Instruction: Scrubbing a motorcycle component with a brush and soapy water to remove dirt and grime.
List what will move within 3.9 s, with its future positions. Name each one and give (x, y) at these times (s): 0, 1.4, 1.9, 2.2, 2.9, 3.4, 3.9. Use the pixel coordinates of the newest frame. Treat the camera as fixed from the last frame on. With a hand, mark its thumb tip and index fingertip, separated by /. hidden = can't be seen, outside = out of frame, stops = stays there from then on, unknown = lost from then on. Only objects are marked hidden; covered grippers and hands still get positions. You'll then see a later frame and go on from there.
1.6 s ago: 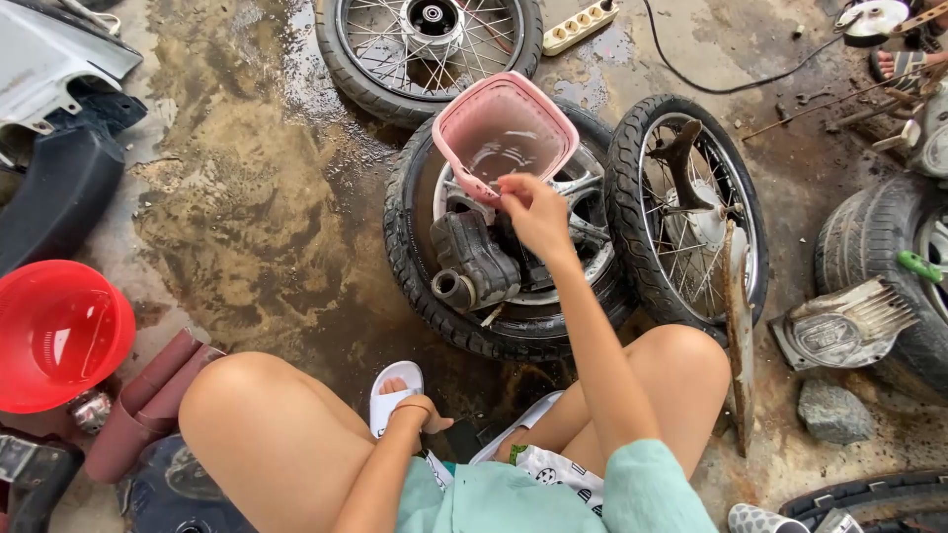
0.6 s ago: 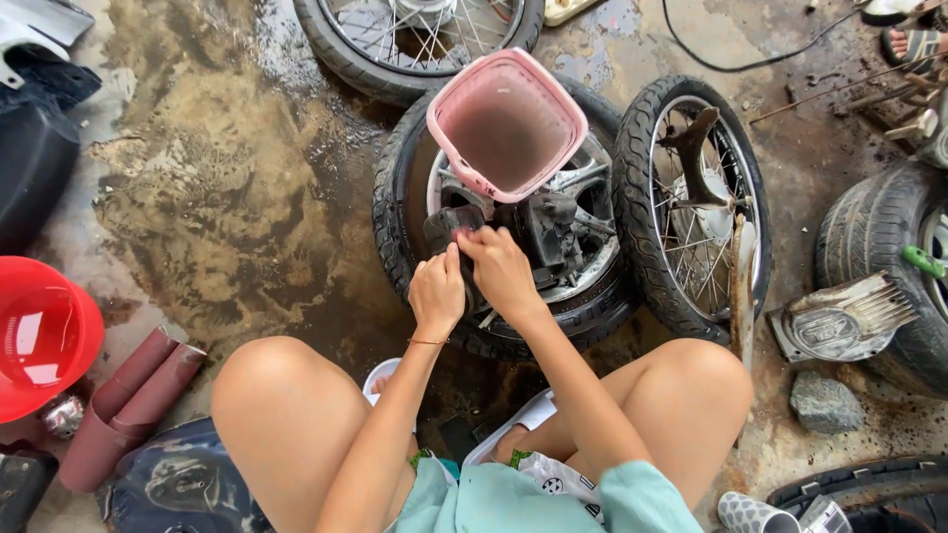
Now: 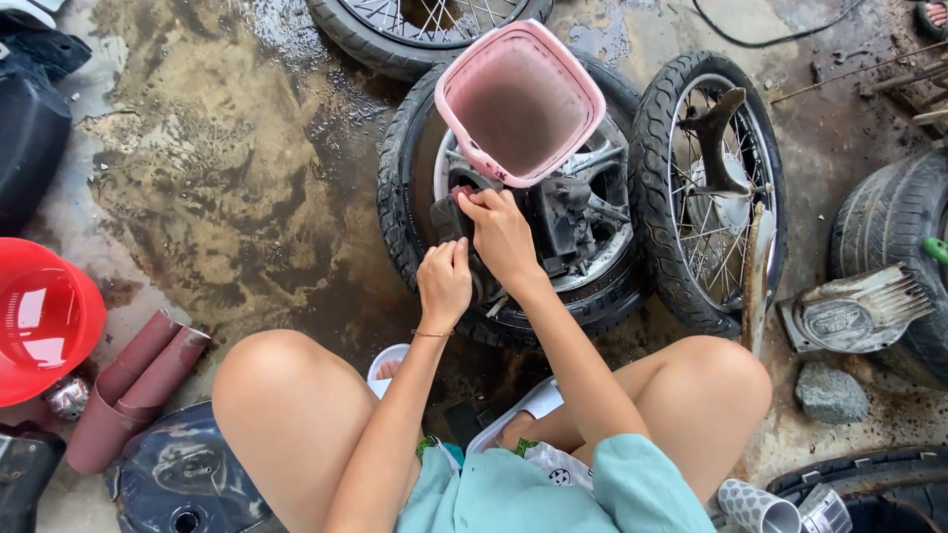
small folded piece of red sandpaper: (461, 194) (472, 214) (477, 234) (467, 197) (487, 237) (490, 232) (491, 242)
right hand: (476, 213)/(455, 201) (484, 231)/(463, 224) (486, 251)/(466, 240) (474, 216)/(457, 203) (498, 252)/(478, 246) (500, 249)/(480, 243) (500, 243)/(514, 228)

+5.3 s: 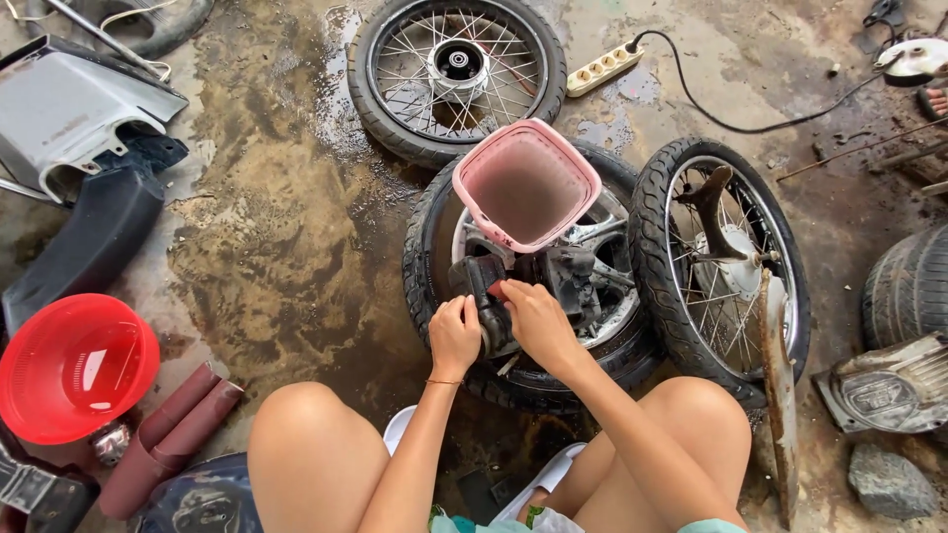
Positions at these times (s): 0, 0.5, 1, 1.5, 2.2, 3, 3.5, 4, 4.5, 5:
small folded piece of red sandpaper: (499, 290) (498, 294) (505, 293) (504, 293) (504, 275) (526, 225) (498, 290) (494, 280) (492, 284) (493, 270)
right hand: (505, 303)/(497, 287) (509, 311)/(502, 301) (510, 305)/(507, 288) (508, 306)/(513, 288) (499, 281)/(505, 269) (532, 236)/(532, 213) (499, 304)/(496, 280) (487, 296)/(497, 272) (498, 291)/(497, 279) (498, 279)/(500, 265)

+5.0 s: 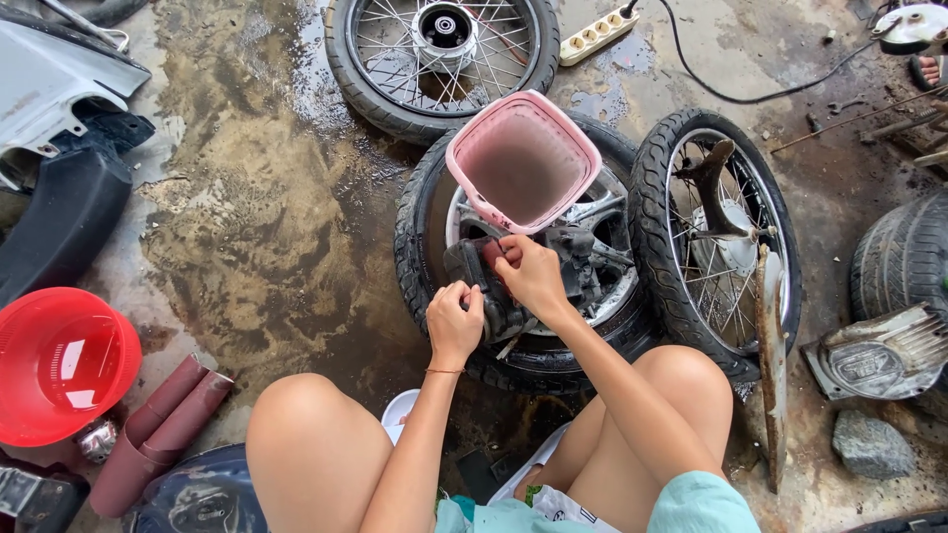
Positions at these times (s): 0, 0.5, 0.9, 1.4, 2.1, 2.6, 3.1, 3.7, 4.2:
small folded piece of red sandpaper: (493, 253) (485, 255) (485, 255) (485, 256) (482, 249) (497, 266) (547, 259) (525, 260) (503, 281)
grimy dark motorcycle engine part: (477, 281) (472, 278) (473, 279) (475, 282) (474, 281) (479, 283) (496, 286) (491, 285) (483, 279)
left hand: (475, 288)/(466, 310) (477, 289)/(467, 310) (478, 287)/(467, 309) (479, 289)/(467, 310) (477, 290)/(466, 311) (476, 287)/(466, 307) (471, 285)/(463, 303) (474, 275)/(466, 294) (496, 281)/(476, 304)
right hand: (499, 262)/(500, 247) (486, 251)/(483, 238) (487, 254)/(484, 242) (488, 259)/(483, 249) (485, 254)/(482, 244) (504, 277)/(498, 260) (555, 271)/(553, 249) (533, 272)/(530, 250) (510, 288)/(507, 280)

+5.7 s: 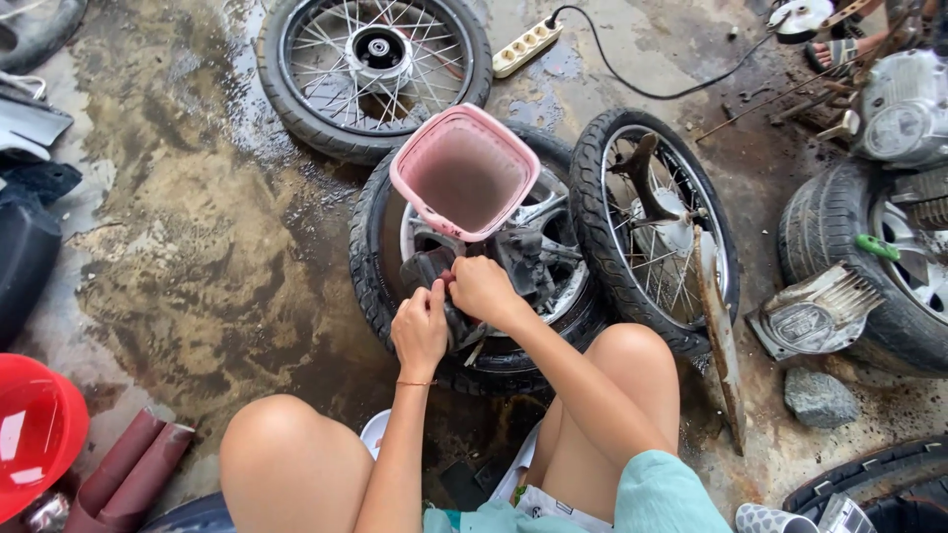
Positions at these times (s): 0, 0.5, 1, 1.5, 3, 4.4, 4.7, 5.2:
small folded piece of red sandpaper: (447, 275) (443, 273) (447, 278) (434, 255) (448, 277) (431, 260) (445, 280) (435, 273)
right hand: (452, 285)/(458, 280) (449, 283)/(452, 276) (455, 279)/(461, 283) (439, 267)/(444, 258) (455, 296)/(454, 271) (433, 268)/(435, 258) (449, 289)/(446, 283) (440, 279)/(436, 274)

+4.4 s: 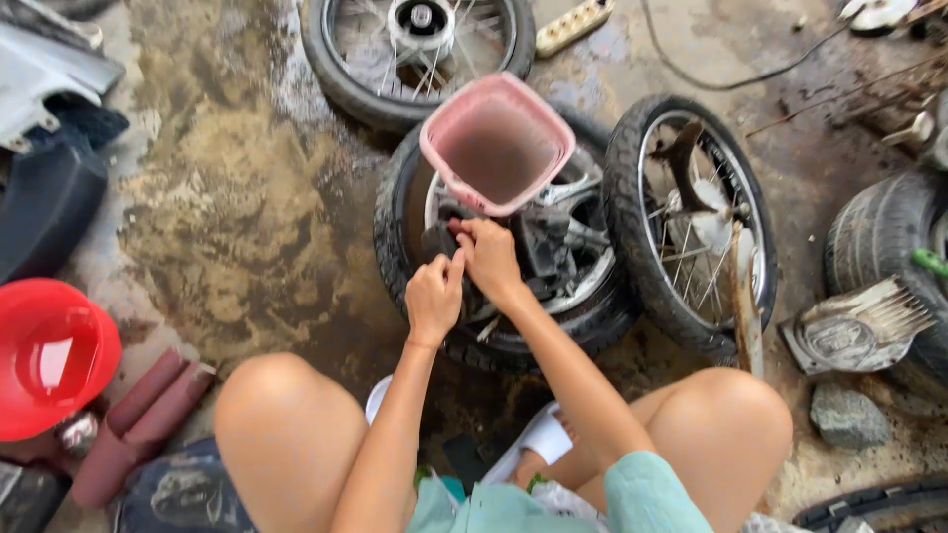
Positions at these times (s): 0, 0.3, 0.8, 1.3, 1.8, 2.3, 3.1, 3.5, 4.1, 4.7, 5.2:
small folded piece of red sandpaper: (455, 227) (468, 249) (458, 240) (456, 234) (455, 221) (472, 255) (466, 242) (466, 273) (485, 281) (498, 292) (498, 294)
grimy dark motorcycle engine part: (447, 252) (450, 247) (448, 250) (444, 249) (442, 248) (447, 251) (449, 250) (452, 252) (462, 261) stops
right hand: (456, 234)/(459, 225) (470, 258)/(468, 252) (462, 247)/(459, 242) (458, 239)/(461, 232) (449, 226)/(457, 221) (471, 257)/(472, 254) (466, 245)/(468, 242) (474, 283)/(468, 275) (499, 319)/(484, 282) (512, 337)/(500, 294) (517, 339)/(500, 296)

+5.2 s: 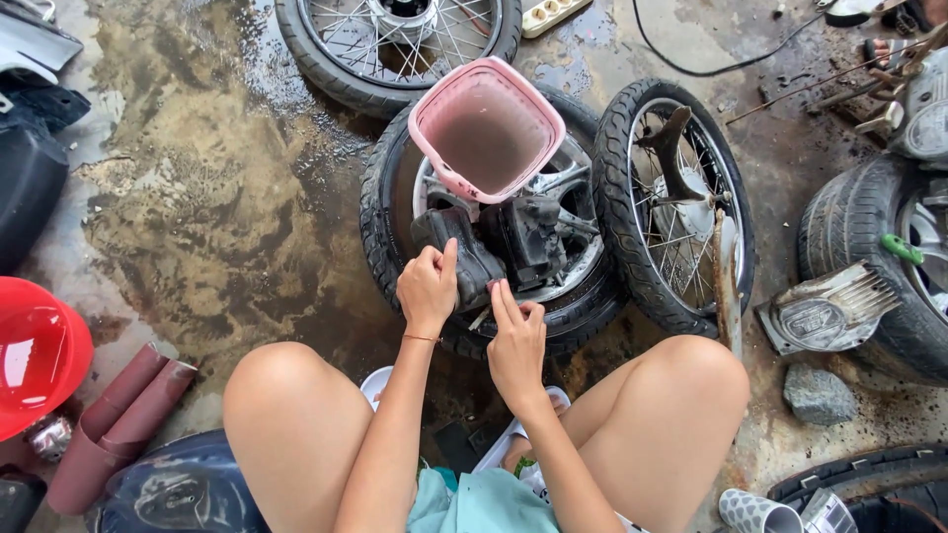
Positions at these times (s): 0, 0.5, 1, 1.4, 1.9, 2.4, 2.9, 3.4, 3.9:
small folded piece of red sandpaper: (493, 284) (491, 163) (500, 275) (484, 247) (478, 243) (475, 235) (466, 213) stops
grimy dark motorcycle engine part: (459, 253) (457, 254) (453, 253) (454, 252) (449, 250) (447, 247) stops
right hand: (513, 329)/(496, 286) (498, 174)/(487, 164) (512, 295)/(506, 273) (506, 271)/(485, 251) (498, 269)/(480, 249) (490, 267)/(473, 241) (476, 233)/(465, 217) (479, 228)/(466, 213) (465, 235)/(460, 213)

